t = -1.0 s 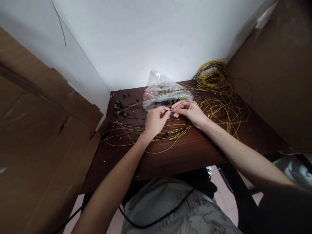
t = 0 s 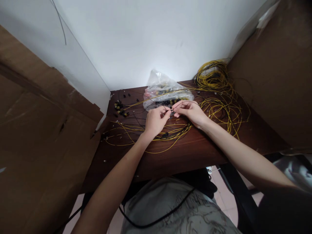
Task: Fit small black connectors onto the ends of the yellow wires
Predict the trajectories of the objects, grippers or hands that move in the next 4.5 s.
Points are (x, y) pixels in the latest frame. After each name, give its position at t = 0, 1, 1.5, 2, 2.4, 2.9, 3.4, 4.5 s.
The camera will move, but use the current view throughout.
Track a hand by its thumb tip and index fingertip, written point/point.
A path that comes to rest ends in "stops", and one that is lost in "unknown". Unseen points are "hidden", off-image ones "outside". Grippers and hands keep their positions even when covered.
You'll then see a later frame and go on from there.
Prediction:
thin dark wire: (171, 110) (171, 110) (170, 109) (168, 108) (167, 109) (167, 109) (167, 109) (163, 104)
left hand: (170, 112)/(171, 111) (170, 112)/(171, 111) (170, 111)/(171, 110) (169, 111)/(170, 112) (169, 112)/(169, 113) (170, 112)/(170, 112) (169, 112)/(170, 113) (164, 104)/(164, 111)
right hand: (174, 110)/(173, 108) (173, 110)/(173, 108) (173, 109)/(172, 108) (171, 108)/(171, 109) (170, 109)/(169, 111) (169, 108)/(168, 110) (170, 109)/(169, 111) (182, 102)/(180, 105)

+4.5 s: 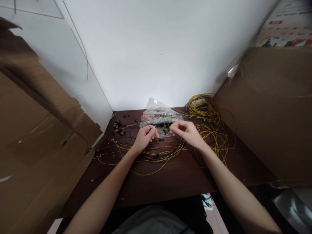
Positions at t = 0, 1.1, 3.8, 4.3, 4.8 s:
thin dark wire: (156, 127) (161, 134) (156, 135) (156, 135) (159, 137)
left hand: (157, 128)/(158, 134) (162, 135)/(162, 142) (160, 135)/(158, 144) (160, 135)/(159, 141) (163, 139)/(158, 145)
right hand: (171, 128)/(171, 130) (164, 134)/(163, 136) unknown

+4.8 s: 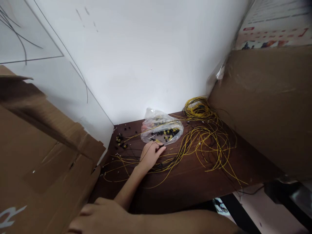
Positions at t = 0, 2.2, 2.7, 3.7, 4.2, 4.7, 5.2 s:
thin dark wire: (161, 146) (164, 145) (163, 138) (160, 141) (162, 140) stops
left hand: (165, 147)/(161, 154) (121, 188)/(126, 177) (161, 141)/(165, 137) (160, 142)/(159, 132) (161, 142)/(163, 139) stops
right hand: outside (165, 147)/(165, 148) (164, 142)/(165, 145) (164, 142)/(163, 144) (164, 140)/(164, 142) (164, 141)/(163, 142) (168, 138)/(168, 140)

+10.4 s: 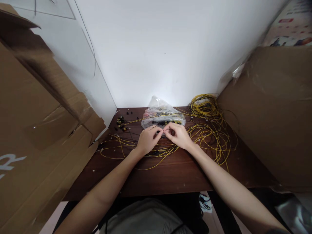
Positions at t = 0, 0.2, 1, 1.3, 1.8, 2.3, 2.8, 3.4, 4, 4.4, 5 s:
right hand: (166, 132)/(164, 133) (167, 131)/(166, 132) (166, 130)/(165, 131) (169, 127)/(167, 126) (166, 132)/(164, 133) (168, 130)/(166, 129) (165, 132)/(163, 132) (169, 128)/(168, 129) (166, 133)/(164, 133) (168, 129)/(167, 130) (166, 134)/(163, 133)

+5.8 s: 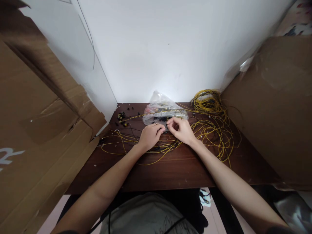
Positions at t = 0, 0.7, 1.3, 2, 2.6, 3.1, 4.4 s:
left hand: (164, 129)/(166, 130) (164, 129)/(165, 130) (164, 129)/(166, 130) (164, 130)/(166, 130) (164, 129)/(166, 131) (163, 128)/(165, 130) (161, 126)/(164, 121)
right hand: (170, 126)/(167, 125) (170, 126)/(168, 127) (168, 128)/(166, 128) (168, 129)/(165, 129) (169, 129)/(168, 130) (171, 126)/(168, 126) (185, 113)/(188, 104)

